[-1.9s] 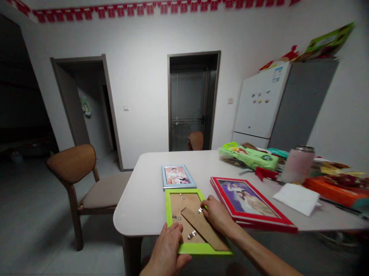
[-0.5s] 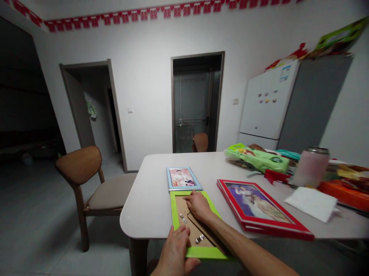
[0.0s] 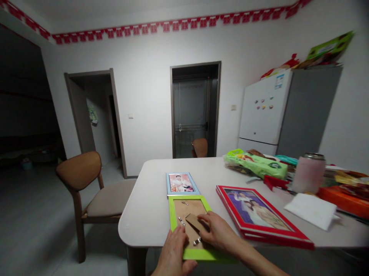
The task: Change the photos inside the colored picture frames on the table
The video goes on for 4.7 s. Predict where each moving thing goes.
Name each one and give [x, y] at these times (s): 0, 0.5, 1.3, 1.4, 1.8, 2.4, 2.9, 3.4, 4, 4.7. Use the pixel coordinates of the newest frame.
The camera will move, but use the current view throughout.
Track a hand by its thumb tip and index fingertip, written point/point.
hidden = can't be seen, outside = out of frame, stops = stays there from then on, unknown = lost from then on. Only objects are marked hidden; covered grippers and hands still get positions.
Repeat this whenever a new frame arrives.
green picture frame: [196, 225] [198, 225] [198, 217] [198, 216] [201, 222] [201, 227] [199, 226] [199, 226] [201, 227] [196, 224]
brown backing board of green frame: [194, 222] [170, 216] [148, 225] stops
photo of woman in yellow-green dress: hidden [193, 210] [195, 215] [194, 214] [167, 214] [171, 224] [169, 203] [203, 220] [200, 222] [195, 222]
left hand: [189, 265]/[188, 233] [157, 215]/[154, 208] [196, 240]/[191, 215] [207, 242]/[203, 215] [155, 217]/[155, 203] [150, 237]/[151, 222] [172, 226]/[173, 206] [183, 225]/[176, 211] [191, 255]/[186, 229] [157, 263]/[159, 226]
right hand: [202, 229]/[199, 225] [189, 218]/[185, 209] [211, 209]/[210, 194] [208, 207]/[210, 192] [215, 214]/[212, 202] [204, 216]/[200, 206] [176, 201]/[172, 198] unknown

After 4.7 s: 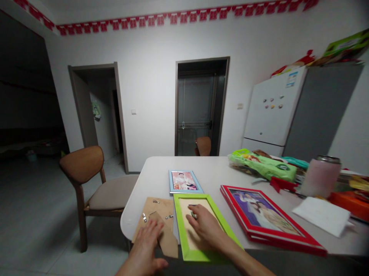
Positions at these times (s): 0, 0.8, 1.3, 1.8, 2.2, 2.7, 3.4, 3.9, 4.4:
green picture frame: [203, 224] [203, 224] [200, 224] [202, 224] [203, 226] [202, 224] [203, 230] [201, 234] [202, 215]
brown backing board of green frame: [156, 222] [201, 224] [202, 224] [203, 225] [204, 224] [202, 223] [201, 231] [201, 234] [209, 214]
left hand: [161, 262]/[162, 225] [198, 254]/[193, 226] [205, 263]/[199, 236] [205, 267]/[194, 230] [202, 266]/[195, 232] [199, 270]/[193, 232] outside/[195, 240] [199, 251]/[205, 246] [211, 248]/[204, 224]
right hand: [188, 216]/[187, 211] [224, 241]/[209, 225] [215, 234]/[206, 224] [214, 218]/[214, 225] [209, 249]/[204, 249] [195, 227]/[189, 227] [190, 203]/[190, 206] [196, 199]/[197, 203] [226, 220]/[217, 220]

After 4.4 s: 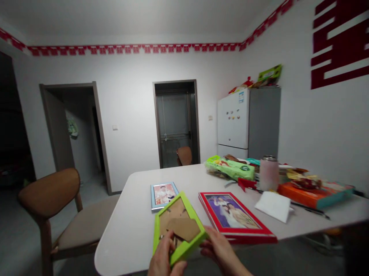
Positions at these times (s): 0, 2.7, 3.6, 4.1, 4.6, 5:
green picture frame: [177, 228] [228, 214] stops
light blue picture frame: [165, 195] [184, 239] [161, 235] [169, 240] stops
brown backing board of blue frame: hidden hidden [161, 233] [169, 238] stops
pink photo of person in white: [165, 194] [183, 235] hidden hidden hidden hidden
right hand: [198, 229]/[192, 231] [210, 255]/[211, 246] [178, 274]/[164, 257] [183, 257]/[175, 246] [180, 226]/[177, 225] [157, 236]/[156, 237]

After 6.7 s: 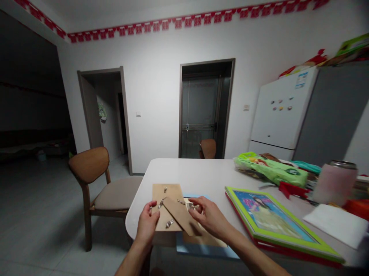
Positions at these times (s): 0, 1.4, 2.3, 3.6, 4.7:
brown backing board of blue frame: [172, 210] [152, 218] [152, 218] [154, 219] [201, 221]
pink photo of person in white: hidden [175, 219] [177, 199] [199, 222] hidden
left hand: [160, 211]/[158, 204] [161, 225]/[161, 217] [174, 219]/[176, 204] [166, 257]/[168, 228] [199, 244]/[200, 238]
right hand: [195, 212]/[190, 202] [222, 222]/[220, 212] [185, 200]/[182, 195] [192, 217]/[190, 209] [219, 239]/[211, 229]

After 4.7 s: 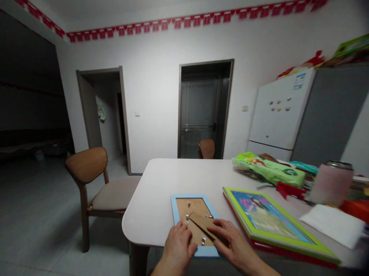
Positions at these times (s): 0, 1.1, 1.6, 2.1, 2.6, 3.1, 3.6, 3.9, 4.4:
light blue picture frame: [197, 223] [196, 224] [195, 224] [196, 226] [196, 225] [199, 229] [198, 233] [196, 226] [248, 195]
brown backing board of blue frame: [197, 222] [196, 224] [194, 223] [195, 225] [196, 223] [198, 229] [197, 232] [196, 225] hidden
left hand: [194, 245]/[195, 238] [196, 263]/[190, 231] [195, 265]/[192, 236] [193, 267]/[191, 238] [191, 264]/[190, 234] [192, 271]/[190, 237] outside/[194, 242] [202, 261]/[201, 236] [246, 204]/[229, 190]
right hand: [214, 239]/[207, 230] [208, 217]/[206, 222] [185, 218]/[185, 227] [192, 224]/[186, 226] [204, 254]/[197, 252] [188, 205]/[187, 207] [189, 197]/[191, 202] [216, 201]/[214, 206] [266, 205]/[255, 202]

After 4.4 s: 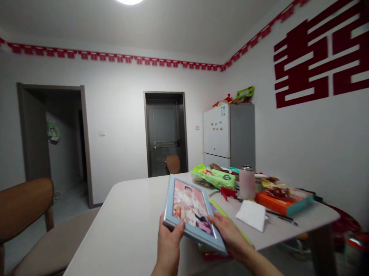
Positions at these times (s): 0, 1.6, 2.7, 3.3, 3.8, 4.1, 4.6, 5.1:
green picture frame: [226, 222] [155, 219] [135, 220] stops
light blue picture frame: [190, 210] [151, 204] [145, 206] [145, 206] [150, 204] [155, 210] [169, 274] [161, 275]
brown backing board of blue frame: hidden hidden hidden hidden hidden hidden [169, 271] [161, 273]
pink photo of person in white: [190, 209] [150, 203] hidden hidden [150, 202] [155, 209] hidden hidden
red picture frame: [213, 252] [152, 224] [136, 225] stops
left hand: [185, 221]/[176, 209] [135, 222]/[131, 211] [134, 182]/[147, 196] [134, 186]/[143, 205] [143, 214]/[145, 227] [149, 217]/[149, 215] outside outside
right hand: [204, 216]/[198, 215] [166, 201]/[166, 199] [163, 178]/[155, 196] [154, 182]/[153, 205] [150, 225]/[149, 215] [150, 228]/[149, 217] [185, 250]/[176, 242] [181, 261]/[174, 249]

